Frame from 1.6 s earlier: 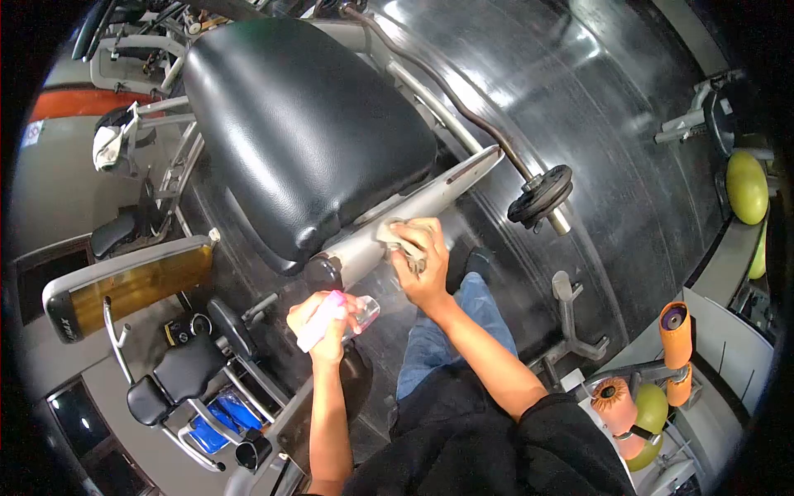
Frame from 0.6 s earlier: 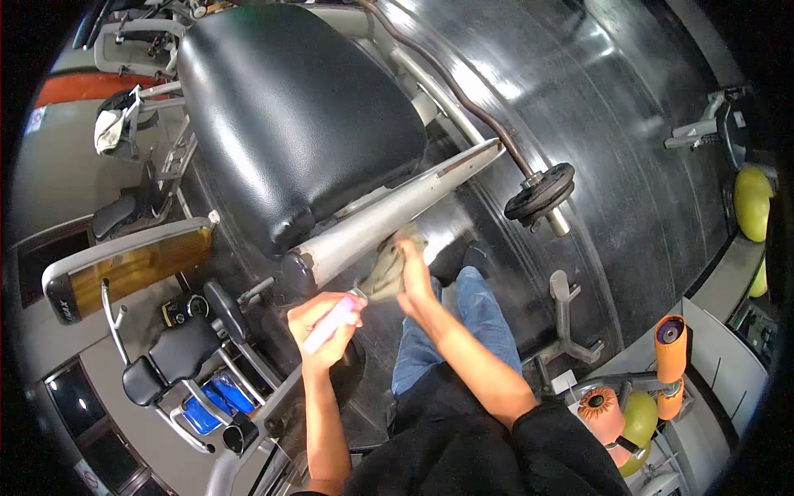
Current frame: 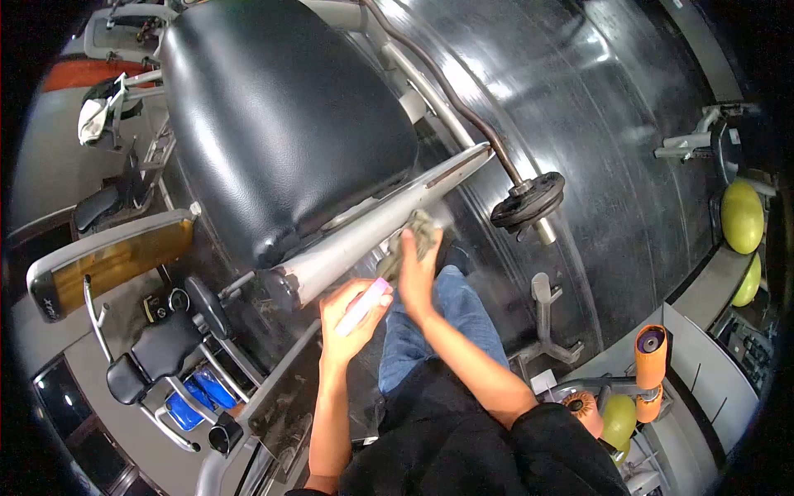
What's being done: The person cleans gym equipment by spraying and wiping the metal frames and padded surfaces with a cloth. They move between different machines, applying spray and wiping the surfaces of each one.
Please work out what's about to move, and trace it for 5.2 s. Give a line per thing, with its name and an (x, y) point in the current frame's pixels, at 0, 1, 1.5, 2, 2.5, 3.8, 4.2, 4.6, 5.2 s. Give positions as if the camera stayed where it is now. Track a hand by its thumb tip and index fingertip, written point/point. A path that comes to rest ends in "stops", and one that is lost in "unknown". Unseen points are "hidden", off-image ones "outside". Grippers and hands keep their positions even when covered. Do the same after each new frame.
clear spray bottle with pink and white trigger: (366, 304) (424, 252) (422, 252) (419, 251) (420, 249) (400, 432) (437, 448) (522, 395) (559, 340)
beige cleaning cloth: (409, 244) (456, 200) (447, 205) (485, 173) (474, 189) (460, 277) (428, 305) (309, 267) (306, 286)
left hand: (387, 292)/(382, 286) (435, 246)/(423, 234) (434, 243)/(420, 233) (430, 243)/(417, 232) (431, 242)/(419, 231) (401, 425)/(399, 416) (430, 444)/(433, 438) (500, 394)/(503, 381) (530, 347)/(532, 331)
right hand: (411, 228)/(425, 217) (459, 181)/(464, 196) (461, 177)/(448, 178) (486, 157)/(489, 158) (475, 175)/(476, 178) (442, 277)/(429, 253) (397, 322)/(378, 281) (305, 274)/(274, 268) (316, 276)/(273, 300)

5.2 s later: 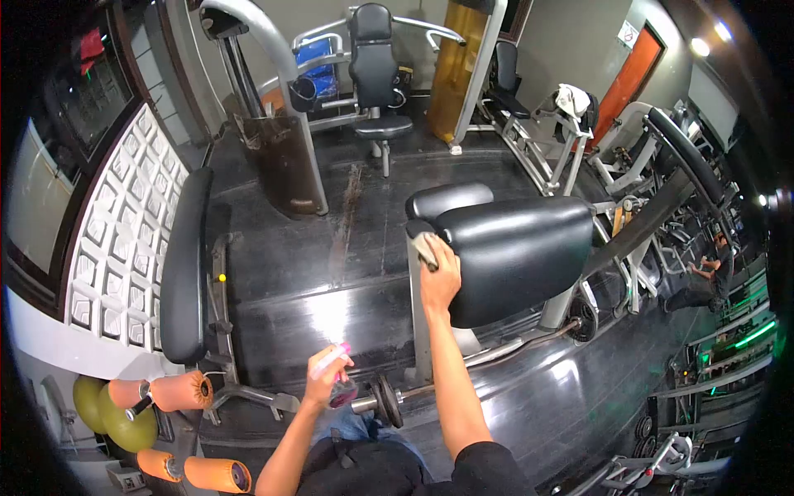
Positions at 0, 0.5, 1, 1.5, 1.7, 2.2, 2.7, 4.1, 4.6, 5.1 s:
clear spray bottle with pink and white trigger: (337, 376) (323, 371) (344, 406) (423, 394) (440, 364) (435, 366) (424, 391) (442, 396) (445, 415) (459, 426)
beige cleaning cloth: (426, 250) (435, 313) (421, 305) (449, 366) (457, 367) (451, 355) (437, 357) (437, 341) (437, 352) (436, 354)
left hand: (343, 354)/(348, 360) (325, 349)/(332, 352) (336, 384)/(340, 386) (430, 383)/(426, 386) (445, 355)/(441, 359) (441, 353)/(435, 361) (422, 377)/(423, 382) (424, 389)/(431, 387) (424, 414)/(431, 411) (440, 426)/(446, 421)
right hand: (426, 256)/(429, 233) (426, 313)/(438, 300) (419, 306)/(424, 288) (449, 354)/(450, 355) (456, 357)/(456, 360) (448, 349)/(446, 353) (435, 352)/(434, 348) (435, 329)/(432, 326) (436, 347)/(433, 342) (432, 345)/(433, 349)

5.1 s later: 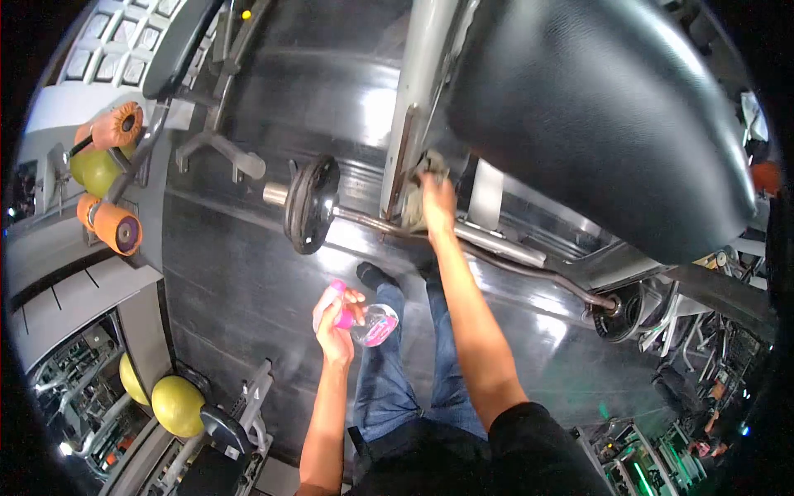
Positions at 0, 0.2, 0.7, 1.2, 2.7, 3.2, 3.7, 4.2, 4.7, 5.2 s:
clear spray bottle with pink and white trigger: (360, 317) (359, 329) (413, 329) (410, 65) outside outside outside outside outside outside
beige cleaning cloth: (423, 184) (420, 234) (638, 197) (649, 15) outside outside outside outside outside outside
left hand: (333, 296)/(350, 295) (327, 303)/(347, 301) (414, 277)/(422, 255) outside outside outside outside outside outside outside
right hand: (422, 165)/(425, 176) (415, 217)/(407, 218) (648, 178)/(631, 156) outside outside outside outside outside outside outside

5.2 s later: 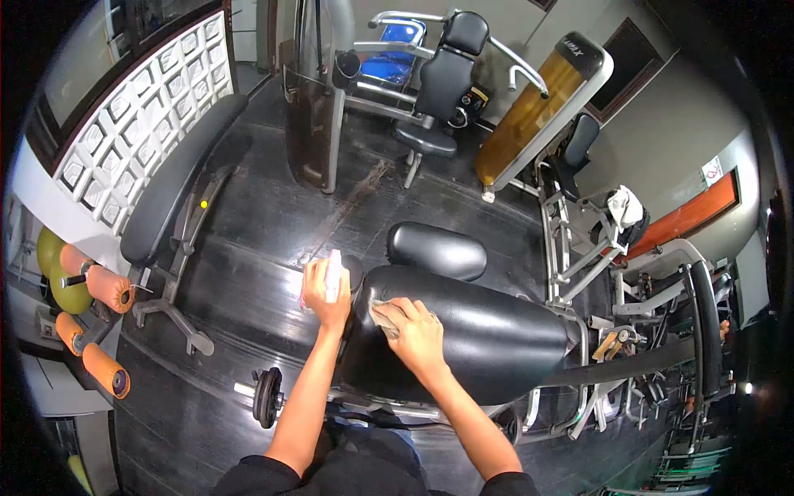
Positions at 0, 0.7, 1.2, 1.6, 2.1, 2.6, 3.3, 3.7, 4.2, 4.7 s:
clear spray bottle with pink and white trigger: (331, 278) (313, 347) (306, 374) (304, 380) (297, 380) (300, 380) (278, 386) (289, 384) (306, 401) (322, 431)
beige cleaning cloth: (385, 317) (376, 320) (383, 301) (376, 349) (372, 330) (366, 323) (356, 347) (372, 371) (403, 342) (382, 403)
left hand: (337, 265)/(333, 260) (326, 337)/(325, 336) (320, 364)/(318, 366) (319, 370)/(316, 374) (312, 371)/(310, 374) (313, 371)/(312, 372) (287, 374)/(289, 377) (303, 373)/(302, 376) (320, 391)/(318, 394) (338, 419)/(335, 425)
right hand: (388, 322)/(381, 307) (379, 328)/(370, 309) (382, 301)/(380, 286) (383, 358)/(371, 339) (370, 336)/(370, 318) (373, 331)/(364, 310) (367, 349)/(360, 341) (380, 382)/(366, 364) (402, 347)/(405, 330) (376, 402)/(382, 389)

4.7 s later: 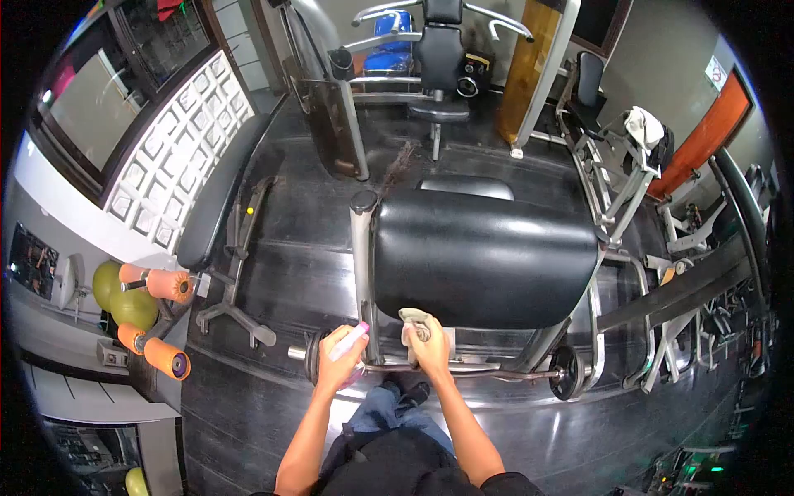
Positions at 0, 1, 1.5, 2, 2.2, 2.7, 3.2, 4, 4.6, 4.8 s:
clear spray bottle with pink and white trigger: (351, 348) (311, 323) (291, 309) (298, 319) (296, 318) (288, 320) (282, 323) (303, 327) (290, 322) (299, 319)
beige cleaning cloth: (414, 324) (400, 284) (393, 270) (385, 290) (379, 281) (366, 273) (376, 320) (362, 313) (416, 337) (403, 329)
left hand: (366, 334)/(364, 342) (328, 315)/(325, 318) (308, 300)/(307, 304) (315, 311)/(312, 315) (312, 310)/(311, 314) (305, 310)/(305, 314) (297, 311)/(298, 314) (321, 316)/(321, 321) (305, 308)/(305, 311) (316, 306)/(315, 310)
right hand: (408, 322)/(413, 310) (397, 289)/(405, 277) (391, 274)/(400, 259) (383, 298)/(387, 281) (377, 288)/(383, 273) (372, 284)/(373, 273) (380, 325)/(380, 313) (385, 310)/(379, 299) (441, 331)/(435, 327) (420, 320)/(425, 331)

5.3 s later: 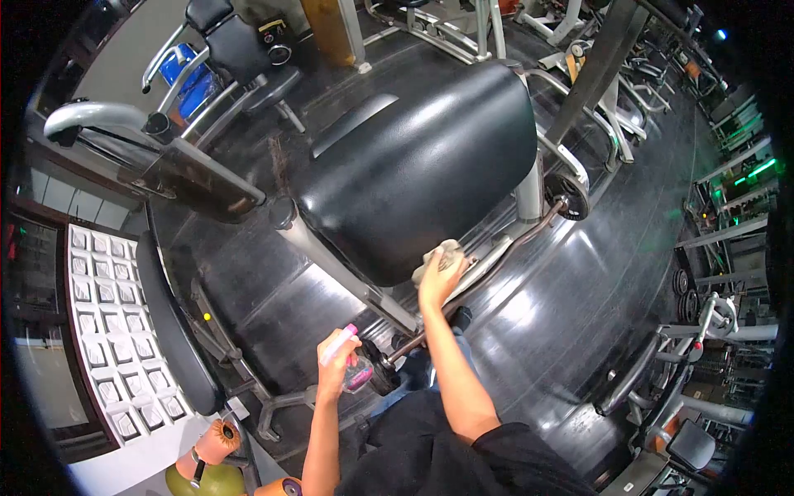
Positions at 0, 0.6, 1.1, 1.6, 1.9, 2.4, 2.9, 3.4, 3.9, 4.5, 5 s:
clear spray bottle with pink and white trigger: (351, 361) (350, 364) (349, 371) (353, 367) (352, 365) (350, 366) (351, 354) (372, 312) (358, 273) (332, 243) (314, 234)
beige cleaning cloth: (439, 260) (430, 266) (406, 267) (412, 256) (435, 242) (411, 248) (389, 258) (370, 222) (363, 172) (364, 158) (376, 132)
left hand: (355, 337)/(357, 340) (358, 341)/(358, 345) (353, 347)/(355, 352) (357, 341)/(360, 345) (354, 340)/(357, 345) (348, 339)/(352, 339) (344, 327)/(348, 329) (361, 282)/(367, 283) (332, 232)/(333, 222) (319, 186)/(330, 191) (308, 182)/(320, 187)
right hand: (439, 245)/(453, 248) (427, 260)/(433, 249) (400, 272)/(406, 258) (407, 262)/(413, 249) (435, 246)/(435, 230) (417, 253)/(408, 237) (405, 266)/(384, 254) (386, 233)/(365, 214) (369, 178)/(359, 167) (364, 161)/(363, 151) (369, 137)/(368, 131)

